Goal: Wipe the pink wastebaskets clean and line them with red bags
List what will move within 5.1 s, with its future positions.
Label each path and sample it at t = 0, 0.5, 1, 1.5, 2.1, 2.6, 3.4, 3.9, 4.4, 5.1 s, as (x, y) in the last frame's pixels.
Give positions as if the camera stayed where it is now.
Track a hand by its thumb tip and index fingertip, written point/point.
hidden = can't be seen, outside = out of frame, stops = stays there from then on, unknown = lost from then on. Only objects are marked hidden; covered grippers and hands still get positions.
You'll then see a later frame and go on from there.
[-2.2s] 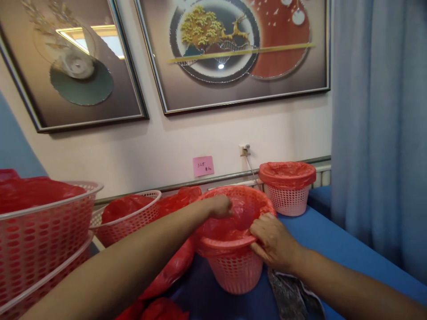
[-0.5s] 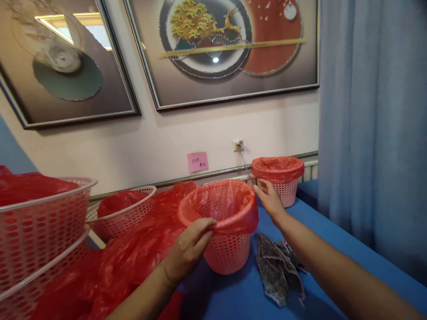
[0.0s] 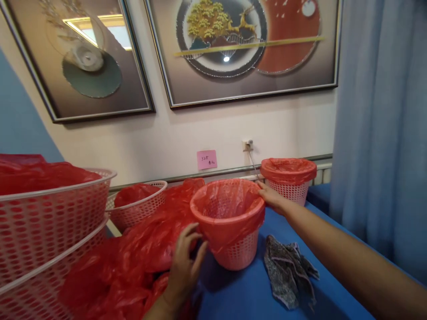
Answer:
left hand: (202, 241)/(199, 237) (188, 214)/(190, 213) (216, 225)/(216, 227) (210, 220)/(211, 225) (196, 231)/(196, 231) (202, 234)/(197, 232) (196, 215)/(193, 201) (196, 204)/(201, 205) (184, 210)/(181, 206) unknown
right hand: (254, 194)/(249, 185) (255, 196)/(251, 190) (250, 194)/(251, 194) (245, 194)/(262, 201) (264, 206)/(263, 213) (262, 216)/(265, 218) (260, 209)/(261, 189) (255, 200)/(254, 204) (262, 204)/(265, 202) (262, 215)/(267, 199)

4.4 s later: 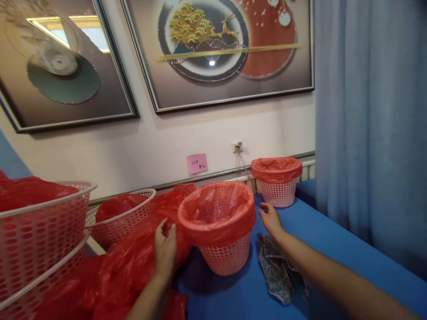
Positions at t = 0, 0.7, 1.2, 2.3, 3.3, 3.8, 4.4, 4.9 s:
small pink wastebasket: (222, 235) (222, 235) (222, 235) (222, 229) (234, 198) (233, 196) (239, 201) (239, 201)
red liner bag: (218, 212) (218, 212) (218, 212) (219, 205) (232, 182) (231, 181) (237, 185) (237, 185)
right hand: (255, 206)/(257, 203) (255, 216)/(259, 200) (247, 233)/(237, 211) (241, 209)/(241, 208) (243, 191)/(243, 189) (237, 188)/(239, 182) (253, 238)/(248, 225) (256, 296)/(249, 293)

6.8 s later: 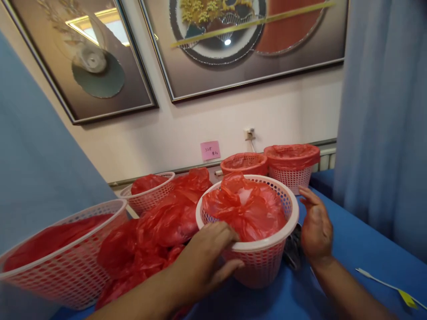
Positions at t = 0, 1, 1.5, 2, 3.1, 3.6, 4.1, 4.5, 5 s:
pale pink perforated wastebasket: (252, 236) (249, 244) (253, 230) (255, 231) (253, 229) (225, 216) (232, 241) (232, 216) (249, 216)
red bag filled with trash: (246, 209) (235, 193) (198, 201) (172, 207) (163, 207) (154, 203) stops
gray cleaning cloth: (292, 249) (292, 249) (292, 249) (292, 249) (292, 249) (292, 249) (292, 249) (287, 245) (315, 236)
left hand: (240, 257)/(238, 248) (216, 155)/(214, 159) unknown
right hand: (314, 210)/(300, 195) (262, 238)/(273, 245) (267, 242)/(276, 247) (272, 241)/(278, 245) (269, 245)/(276, 249) (228, 258)/(233, 267) (255, 288)/(247, 291) (276, 233)/(276, 217) (315, 229)/(313, 221)

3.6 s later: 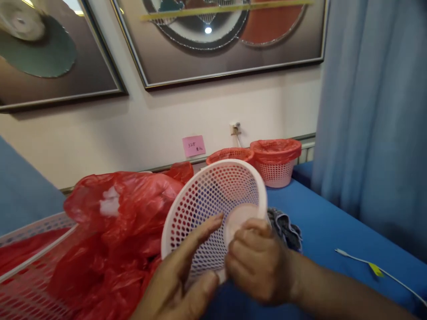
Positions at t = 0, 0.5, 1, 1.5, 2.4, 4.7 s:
pale pink perforated wastebasket: (217, 218) (233, 243) (230, 217) (243, 217) (231, 221) (230, 216)
gray cleaning cloth: (285, 229) (285, 229) (279, 240) (304, 228) (254, 219) (259, 213)
right hand: (227, 271)/(232, 278) (256, 295)/(249, 301) (268, 229)/(267, 213) (304, 221)/(301, 213) (261, 234)/(250, 216) (265, 224)/(256, 205)

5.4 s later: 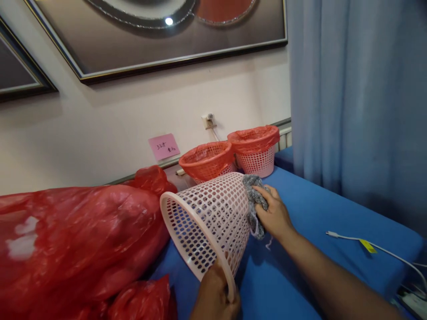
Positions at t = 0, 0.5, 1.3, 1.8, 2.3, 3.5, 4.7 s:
pale pink perforated wastebasket: (208, 227) (211, 218) (202, 229) (201, 228) (207, 224) (206, 227) (209, 230)
gray cleaning cloth: (256, 203) (216, 267) (244, 217) (230, 239) (228, 259) (239, 233) (261, 205)
left hand: (237, 294)/(245, 253) (200, 285)/(211, 256) (227, 287)/(221, 252) (237, 295)/(235, 254) (249, 302)/(246, 256) (239, 303)/(251, 252) (225, 291)/(221, 249)
right hand: (257, 207)/(249, 190) (241, 289)/(212, 279) (250, 224)/(240, 205) (245, 245)/(230, 224) (244, 272)/(224, 249) (253, 241)/(240, 217) (262, 209)/(257, 193)

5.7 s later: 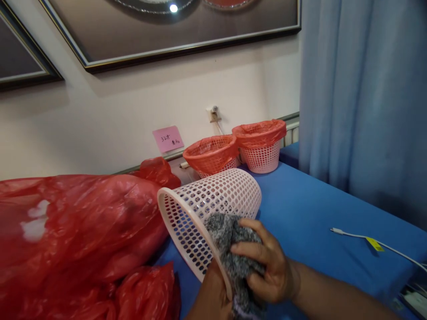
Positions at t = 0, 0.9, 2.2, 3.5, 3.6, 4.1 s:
pale pink perforated wastebasket: hidden (212, 219) (213, 217) (208, 215) (211, 212) (213, 210)
gray cleaning cloth: (234, 253) (262, 203) (262, 204) (240, 255) (238, 246) (237, 243)
right hand: (252, 270)/(233, 249) (263, 201)/(259, 187) (263, 205)/(257, 189) (252, 267)/(234, 248) (253, 252)/(238, 232) (252, 251)/(237, 230)

